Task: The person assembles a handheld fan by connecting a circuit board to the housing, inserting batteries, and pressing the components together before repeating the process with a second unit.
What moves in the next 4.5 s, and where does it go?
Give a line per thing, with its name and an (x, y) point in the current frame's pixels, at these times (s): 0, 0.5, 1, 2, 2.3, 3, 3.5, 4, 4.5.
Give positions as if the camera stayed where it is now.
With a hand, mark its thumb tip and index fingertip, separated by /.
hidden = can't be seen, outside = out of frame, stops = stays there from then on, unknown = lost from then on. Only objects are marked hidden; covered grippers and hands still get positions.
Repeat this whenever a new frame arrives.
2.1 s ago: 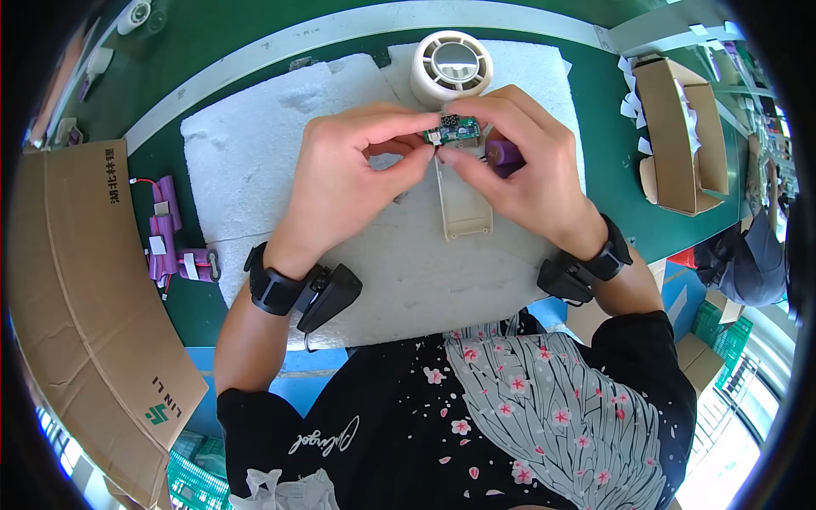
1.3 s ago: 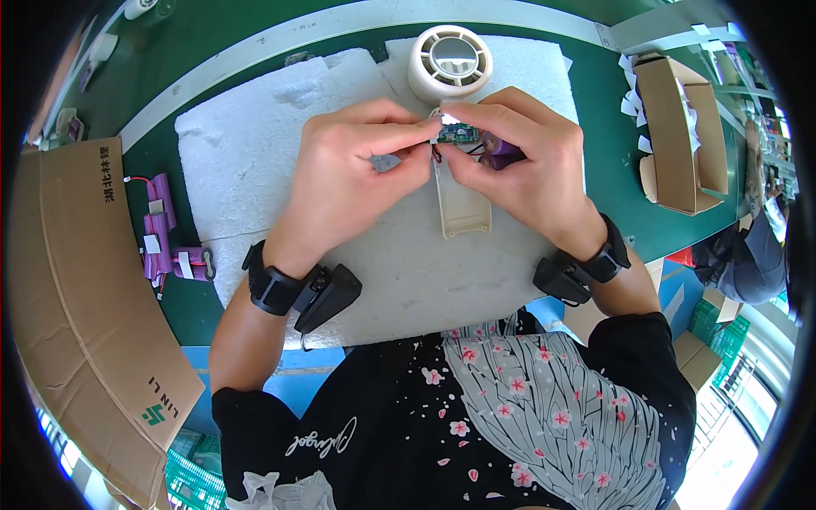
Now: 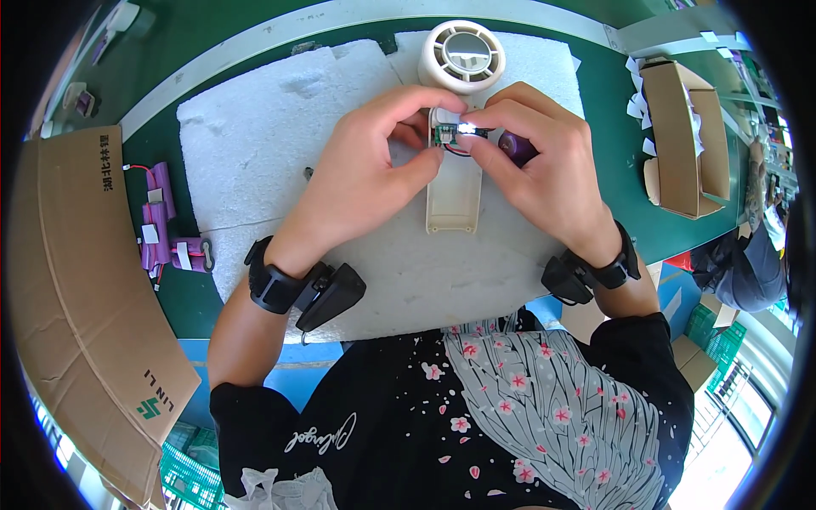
white handheld fan with open handle: (456, 110) (455, 109) (456, 110) (437, 96) (434, 97) (461, 102) (450, 87) (450, 88) (458, 84)
small green circuit board: (459, 131) (457, 129) (451, 140) (437, 122) (434, 123) (466, 141) (453, 116) (453, 111) (459, 109)
purple battery pack: (516, 147) (515, 145) (510, 145) (504, 134) stops
white handheld fan with open handle: hidden hidden hidden hidden outside outside outside (625, 71) (638, 70)
left hand: (435, 154)/(458, 111) (439, 149)/(455, 105) (430, 154)/(459, 118) (418, 137)/(442, 105) (418, 138)/(445, 106) (443, 149)/(473, 121) (438, 133)/(467, 106) (436, 125)/(461, 97) (445, 124)/(471, 96)
right hand: (472, 141)/(473, 121) (467, 135)/(471, 111) (467, 134)/(482, 123) (530, 127)/(529, 118) unknown

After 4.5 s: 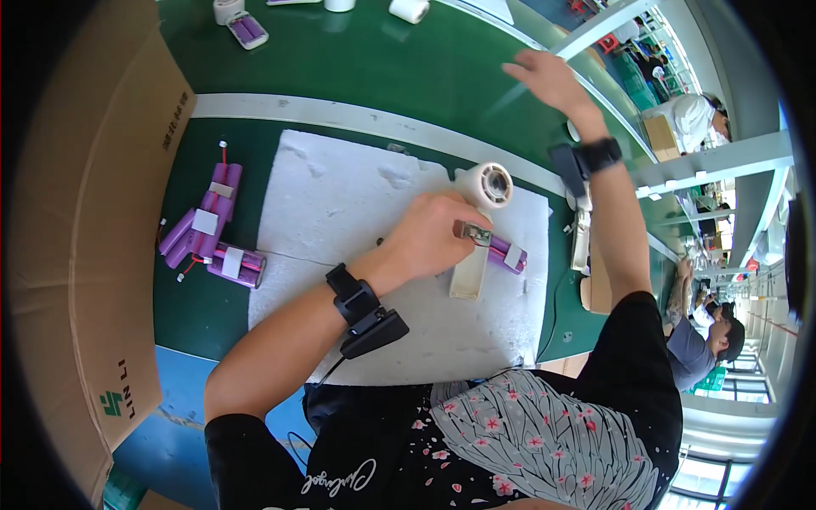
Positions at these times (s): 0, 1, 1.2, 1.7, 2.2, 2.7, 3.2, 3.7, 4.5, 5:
purple battery pack: (507, 254) (507, 254) (507, 254) (507, 254) (505, 251) (503, 237) (497, 237) (501, 237) (507, 238) (507, 237)
white handheld fan with closed handle: hidden (577, 53) (644, 188) (574, 232) (581, 226) stops
white adhesive backing paper: (514, 256) (514, 256) (514, 256) (514, 256) (513, 252) (513, 236) (508, 235) (511, 236) (595, 194) hidden
right hand: (503, 67)/(519, 62) (565, 74)/(560, 37) (642, 202)/(647, 161) (568, 276)/(566, 252) (499, 268)/(502, 238) (507, 251)/(511, 246) (507, 248)/(510, 242) (507, 250)/(511, 245) (585, 219)/(584, 213) (523, 239)/(516, 220)

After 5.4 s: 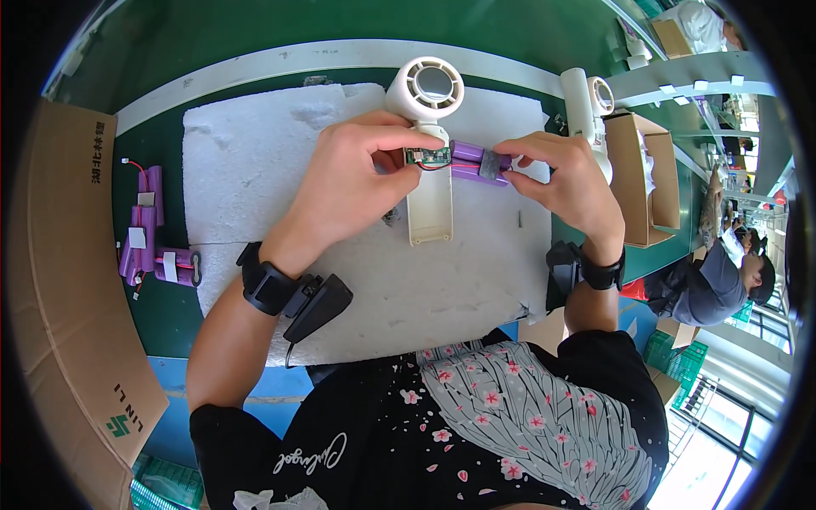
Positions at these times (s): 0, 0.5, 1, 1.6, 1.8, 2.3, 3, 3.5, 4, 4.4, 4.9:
purple battery pack: (482, 163) (483, 165) (484, 165) (473, 165) (472, 166) (481, 168) (496, 219) (497, 202) (447, 220) (442, 216) (437, 211)
left hand: (409, 167)/(439, 144) (412, 167)/(439, 144) (424, 171)/(443, 144) (427, 172)/(439, 145) (429, 170)/(441, 143) (427, 168)/(440, 142) (426, 173)/(442, 142) (429, 170)/(442, 144) (421, 169)/(441, 145) (421, 171)/(446, 146) (420, 181)/(447, 148)
right hand: (512, 174)/(499, 150) (510, 173)/(498, 151) (499, 180)/(489, 152) (475, 170)/(474, 156) (473, 159)/(474, 150) (467, 184)/(461, 139) (523, 266)/(460, 159) (520, 260)/(466, 155) (457, 275)/(440, 183) (446, 257)/(440, 190) (443, 248)/(443, 202)

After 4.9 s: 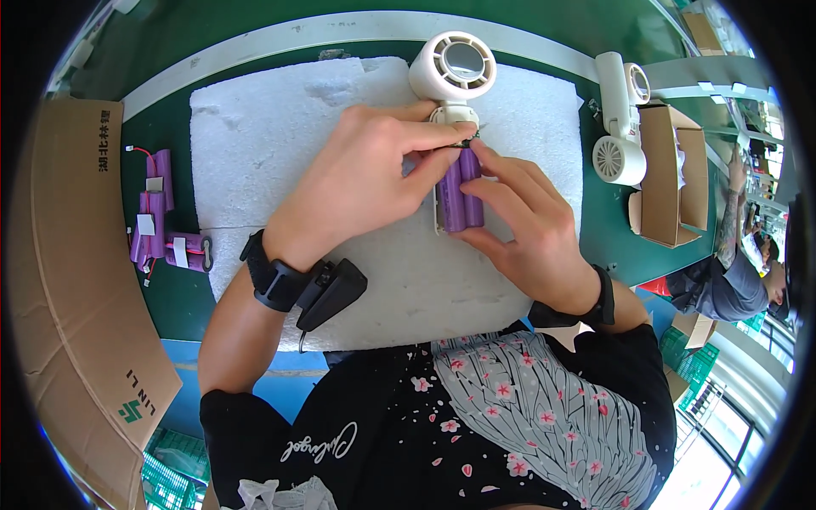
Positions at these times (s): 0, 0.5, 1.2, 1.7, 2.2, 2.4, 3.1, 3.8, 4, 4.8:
white handheld fan with open handle: (455, 116) (462, 114) (619, 41) stops
purple battery pack: (460, 191) (455, 186) outside stops
white handheld fan with open handle: hidden hidden outside outside outside outside outside outside (444, 15) (471, 134)
purple battery pack: (149, 226) (149, 226) (149, 226) (149, 226) (153, 199) (135, 211) (516, 154) (530, 157) (530, 149) (514, 143)
left hand: (442, 160)/(473, 126) (445, 185)/(463, 125) (418, 101)/(412, 49) (261, 99)/(232, 55) (167, 210)/(138, 183) (172, 219)/(136, 170) outside outside (363, 4)/outside (459, 186)/(445, 140)
right hand: (466, 231)/(468, 183) (458, 222)/(458, 149) (481, 100)/(487, 51) (479, 141)/(478, 114) (472, 139)/(471, 116) (479, 150)/(470, 112) (503, 155)/(474, 112) (523, 145)/(472, 122) (524, 113)/(480, 111) (484, 145)/(512, 124)

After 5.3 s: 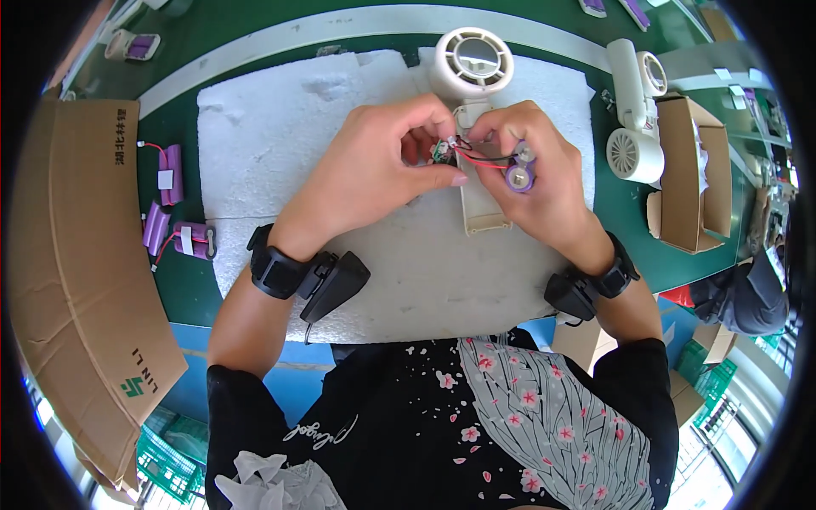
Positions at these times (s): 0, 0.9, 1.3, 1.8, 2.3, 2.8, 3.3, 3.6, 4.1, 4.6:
small green circuit board: (442, 150) (448, 150) (444, 149) (438, 141) (437, 130) (440, 135) (441, 144) (442, 141) (440, 149) (442, 141)
purple battery pack: (520, 170) (520, 178) (532, 178) (542, 170) (523, 194) (512, 203) (531, 188) (532, 178) (522, 180) hidden
left hand: (455, 183)/(441, 146) (450, 178)/(468, 141) (425, 160)/(448, 142) (428, 159)/(446, 142) (439, 155)/(452, 116) (438, 153)/(460, 121) (447, 168)/(460, 143) (454, 163)/(457, 142) (444, 172)/(465, 140) (438, 166)/(459, 125)
right hand: (478, 161)/(506, 147) (478, 169)/(483, 134) (486, 166)/(493, 138) (497, 152)/(497, 145) (469, 176)/(488, 173) (463, 188)/(480, 183) (475, 171)/(471, 155) (481, 155)/(480, 143) (473, 167)/(469, 154) unknown

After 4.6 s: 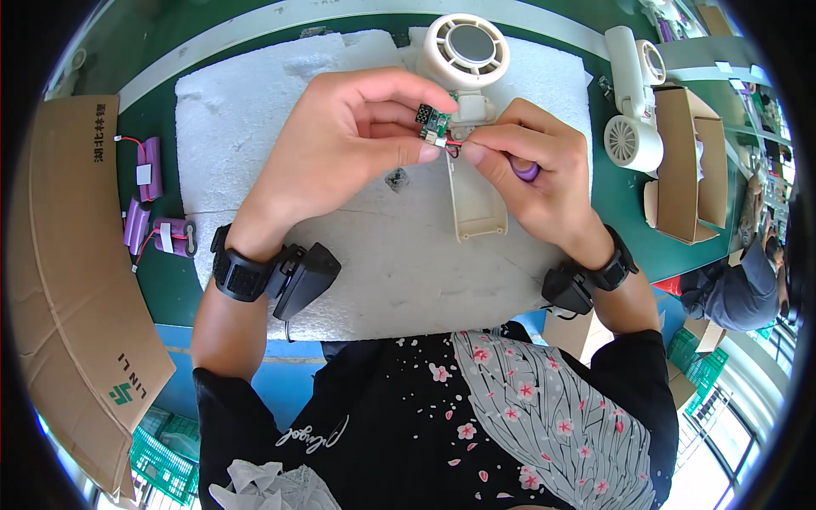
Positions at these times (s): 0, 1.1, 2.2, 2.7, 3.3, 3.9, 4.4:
white handheld fan with open handle: (471, 108) (471, 108) (471, 108) (462, 107) (459, 108) (452, 110) (452, 111)
small green circuit board: (433, 125) (463, 130) (470, 127) (461, 120) (458, 129) stops
left hand: (429, 152)/(452, 108) (422, 147)/(466, 108) (426, 139)/(455, 115) (440, 144)/(454, 95) (436, 146)/(454, 101) (416, 149)/(409, 140) (420, 153)/(420, 133)

